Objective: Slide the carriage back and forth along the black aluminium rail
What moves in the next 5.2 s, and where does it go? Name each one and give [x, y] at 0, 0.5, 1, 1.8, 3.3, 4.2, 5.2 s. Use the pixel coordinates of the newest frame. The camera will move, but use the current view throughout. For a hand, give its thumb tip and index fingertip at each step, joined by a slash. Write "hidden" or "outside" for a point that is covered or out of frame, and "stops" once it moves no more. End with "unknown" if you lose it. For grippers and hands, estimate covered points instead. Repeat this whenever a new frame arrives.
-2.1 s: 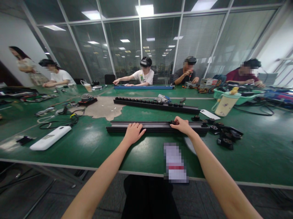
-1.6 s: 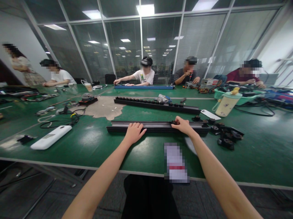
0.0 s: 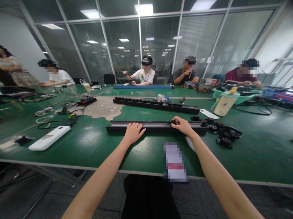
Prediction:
right hand: [172, 125]/[173, 123] [172, 125]/[174, 123] [172, 125]/[177, 124] stops

